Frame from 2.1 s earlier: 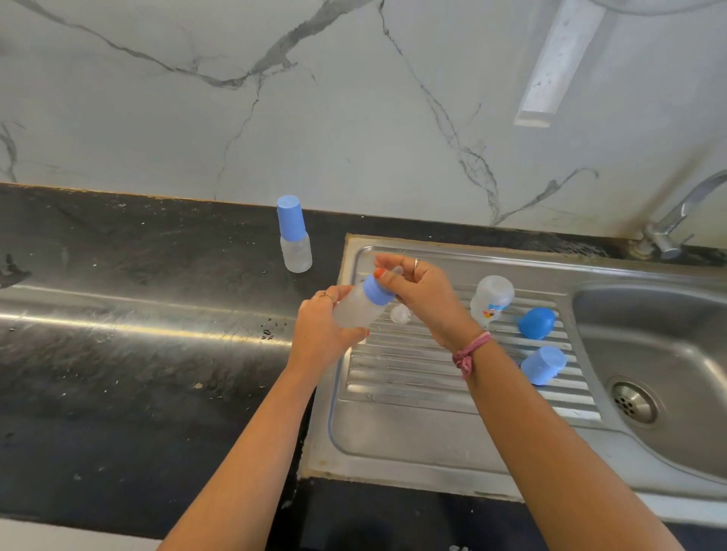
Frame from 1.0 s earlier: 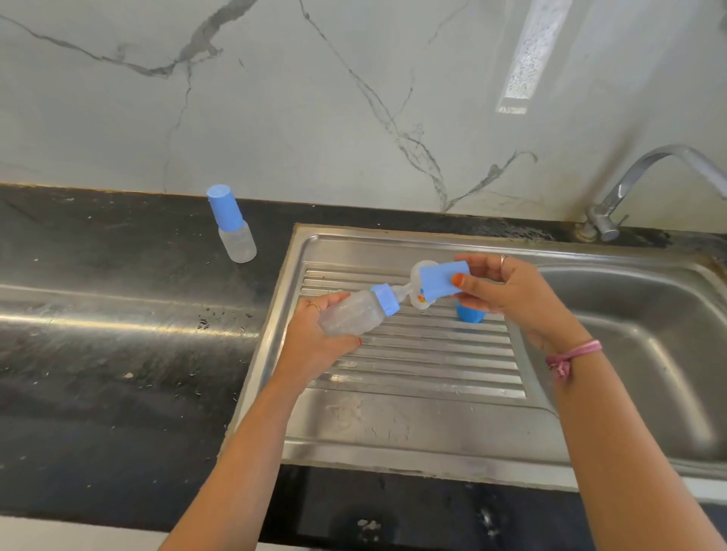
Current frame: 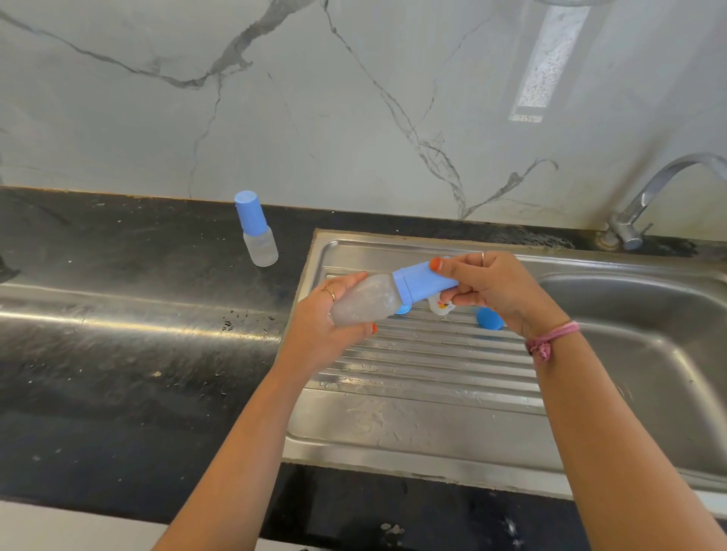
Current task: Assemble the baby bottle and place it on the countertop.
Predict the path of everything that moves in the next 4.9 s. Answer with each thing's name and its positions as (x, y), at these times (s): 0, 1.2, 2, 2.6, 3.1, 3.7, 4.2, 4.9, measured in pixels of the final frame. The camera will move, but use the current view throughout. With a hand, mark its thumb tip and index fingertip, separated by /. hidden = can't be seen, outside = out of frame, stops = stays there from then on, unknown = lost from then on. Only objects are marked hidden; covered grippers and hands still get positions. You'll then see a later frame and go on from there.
frosted baby bottle with light blue collar and teat: (370, 299) (307, 296) (285, 289) (233, 285) stops
light blue cylindrical cap: (429, 279) (335, 255) (292, 243) (213, 249) (216, 254) stops
left hand: (378, 326)/(369, 274) (324, 321)/(298, 278) (310, 314)/(274, 286) (255, 292)/(225, 282) (251, 295)/(226, 282) (275, 317)/(229, 309) (362, 321)/(330, 296) (364, 302)/(346, 290)
right hand: (435, 265)/(431, 269) (323, 257)/(331, 262) (278, 272)/(299, 260) (235, 290)/(244, 274) (242, 301)/(248, 277) (284, 302)/(296, 280) (389, 314)/(395, 293) (405, 310)/(394, 276)

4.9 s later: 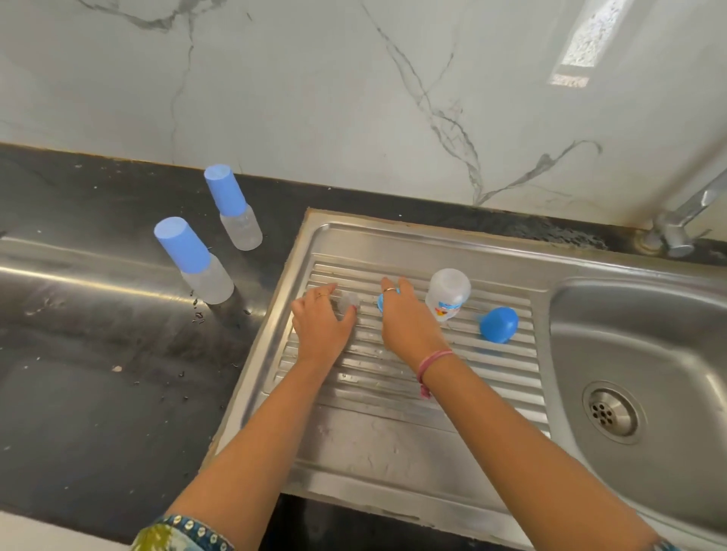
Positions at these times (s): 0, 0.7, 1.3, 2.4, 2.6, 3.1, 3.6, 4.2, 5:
clear silicone teat: (348, 301) (349, 301) (365, 321) hidden hidden (388, 320) (387, 319) (401, 302) (404, 298)
blue screw ring: (386, 300) (384, 292) (367, 318) (375, 327) (376, 322) (380, 331) (375, 334) (385, 326) (388, 313)
left hand: (352, 301)/(334, 285) (363, 307)/(356, 291) (361, 337)/(353, 311) (376, 335)/(373, 314) (369, 328)/(381, 316) (369, 329)/(385, 323) (372, 309)/(393, 315) (392, 322)/(403, 320) (401, 323)/(408, 314)
right hand: (397, 315)/(389, 274) (392, 292)/(394, 284) (375, 335)/(373, 307) (390, 328)/(385, 322) (393, 322)/(386, 323) (397, 310)/(391, 312) (380, 326)/(369, 306) (401, 297)/(374, 302) (404, 303)/(397, 293)

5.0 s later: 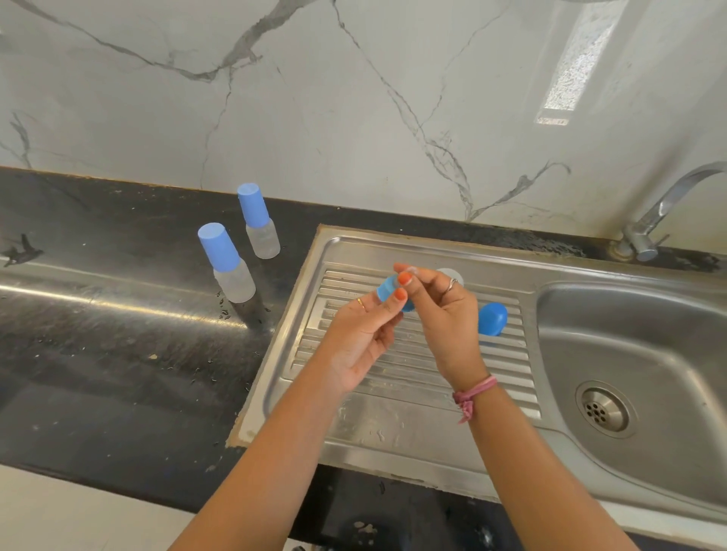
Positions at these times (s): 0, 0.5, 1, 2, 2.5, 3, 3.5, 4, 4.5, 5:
clear silicone teat: (406, 277) (408, 279) (400, 279) (447, 278) (462, 267) (487, 276) (495, 279) (546, 274) (543, 275) (534, 275)
blue screw ring: (393, 292) (398, 292) (397, 292) (434, 292) (447, 290) (480, 294) (490, 297) (528, 282) (526, 283) (513, 280)
clear baby bottle with cartoon print: (449, 281) (449, 281) (449, 281) (449, 281) (449, 281) (449, 281) (449, 281) (452, 287) (447, 284) (452, 252)
left hand: (404, 290)/(409, 290) (417, 287)/(421, 295) (404, 287)/(411, 289) (447, 288)/(452, 293) (456, 262)/(472, 273) (482, 275)/(490, 280) (492, 280)/(503, 284) (469, 294)/(436, 268) (468, 295)/(444, 259) (477, 264)/(452, 220)
right hand: (406, 281)/(400, 273) (421, 268)/(406, 271) (408, 268)/(398, 269) (466, 266)/(438, 277) (462, 279)/(446, 266) (497, 263)/(472, 263) (503, 261)/(475, 268) (529, 280)/(533, 263) (526, 279)/(534, 267) (518, 279)/(524, 267)

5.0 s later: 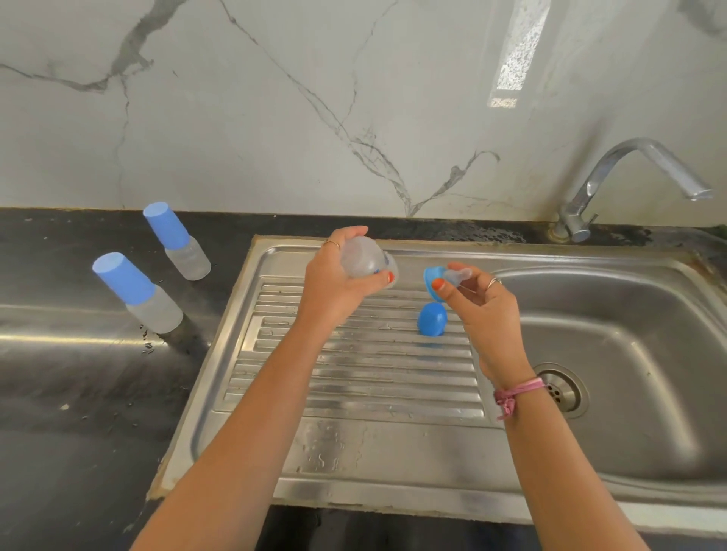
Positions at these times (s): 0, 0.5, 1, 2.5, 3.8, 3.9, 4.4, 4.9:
clear silicone teat: (456, 276) (426, 280) (400, 298) (390, 333) hidden hidden hidden hidden
blue screw ring: (435, 283) (402, 283) (373, 304) (366, 324) (376, 344) (376, 336) (385, 343) (375, 361)
clear baby bottle with cartoon print: (367, 261) (350, 291) (319, 312) (316, 310) (340, 316) (343, 311) (351, 321) (344, 333)
left hand: (394, 271)/(366, 226) (351, 296)/(337, 269) (332, 332)/(314, 284) (320, 317)/(315, 282) (354, 294)/(327, 274) (360, 284)/(338, 277) (367, 309)/(362, 291) (369, 326)/(357, 288)
right hand: (439, 283)/(447, 268) (418, 283)/(405, 272) (378, 288)/(367, 300) (355, 352)/(371, 303) (350, 353)/(373, 340) (356, 348)/(376, 321) (371, 369)/(392, 362) (358, 386)/(361, 386)

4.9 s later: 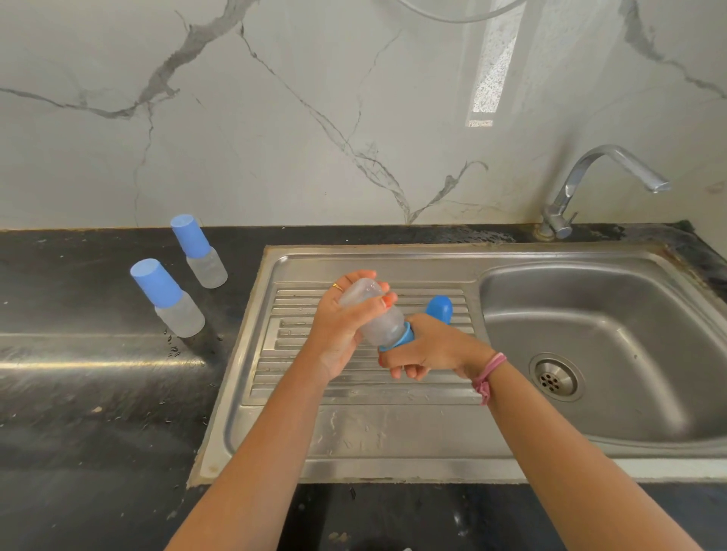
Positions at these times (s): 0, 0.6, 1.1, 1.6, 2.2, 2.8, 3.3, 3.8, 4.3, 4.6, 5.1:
clear silicone teat: hidden hidden hidden (449, 291) (440, 272) (406, 265) (401, 279) hidden hidden hidden hidden
blue screw ring: (399, 339) (404, 326) (405, 338) (432, 304) (426, 285) (399, 282) (391, 294) (414, 304) (424, 303) (437, 307) (463, 316)
clear baby bottle with cartoon print: (373, 312) (377, 301) (369, 319) (408, 341) (408, 329) (385, 308) (373, 316) (391, 320) (401, 319) (410, 322) (436, 329)
bright blue dome cap: (438, 310) (438, 310) (438, 310) (438, 310) (438, 310) (438, 310) (437, 293) (431, 287) (448, 293) (462, 298) (492, 306)
left hand: (395, 304)/(380, 274) (397, 287)/(373, 267) (377, 307)/(370, 275) (414, 328)/(426, 333) (436, 342)/(430, 331) (414, 320)/(386, 306) (400, 333)/(370, 310) (421, 342)/(392, 308) (428, 338)/(395, 298) (439, 347)/(412, 302) (470, 357)/(438, 308)
right hand: (383, 364)/(385, 365) (389, 345)/(404, 343) (372, 368)/(389, 373) (412, 311)/(389, 289) (407, 295)/(405, 292) (419, 265)/(423, 263) (433, 290)/(436, 276) (433, 289)/(421, 266) (437, 278)/(439, 291) (462, 292)/(450, 287) (485, 306)/(466, 289)

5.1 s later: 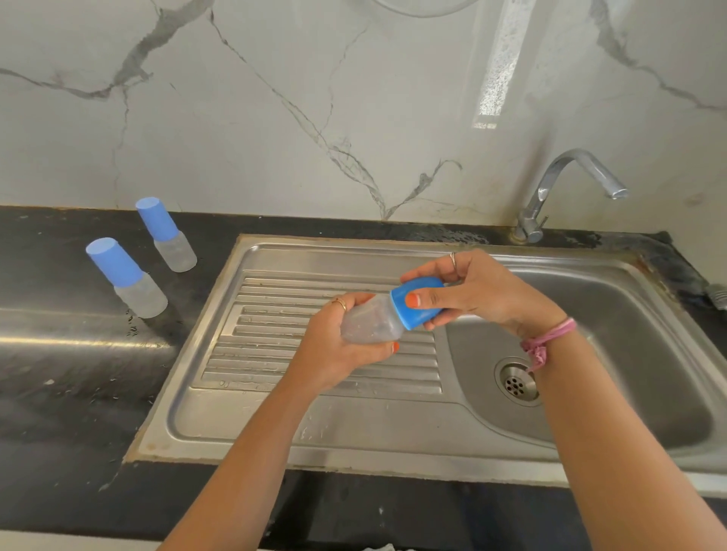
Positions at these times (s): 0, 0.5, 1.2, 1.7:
blue screw ring: (399, 310) (398, 312) (297, 300) (131, 331)
clear baby bottle with cartoon print: (370, 322) (375, 327) (287, 317) (120, 351)
bright blue dome cap: (419, 301) (416, 301) (311, 281) (151, 314)
left hand: (399, 351)/(376, 301) (407, 351)/(381, 307) (324, 328)/(289, 297) (160, 353)/(127, 327)
right hand: (409, 300)/(399, 283) (393, 283)/(399, 291) (283, 290)/(301, 279) (113, 352)/(147, 315)

